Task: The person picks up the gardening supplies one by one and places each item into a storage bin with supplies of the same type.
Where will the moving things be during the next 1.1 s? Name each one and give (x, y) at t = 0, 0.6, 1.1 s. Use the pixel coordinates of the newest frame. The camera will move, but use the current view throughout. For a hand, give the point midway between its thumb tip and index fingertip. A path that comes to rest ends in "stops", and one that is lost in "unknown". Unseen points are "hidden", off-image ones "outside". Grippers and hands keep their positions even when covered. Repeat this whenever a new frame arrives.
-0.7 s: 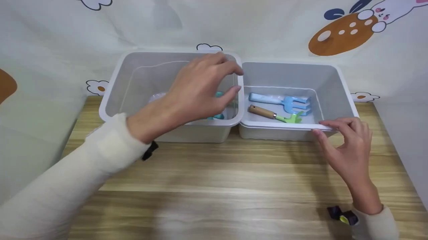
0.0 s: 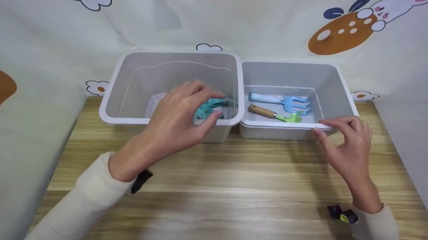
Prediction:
left hand: (220, 108) (209, 142) (196, 140)

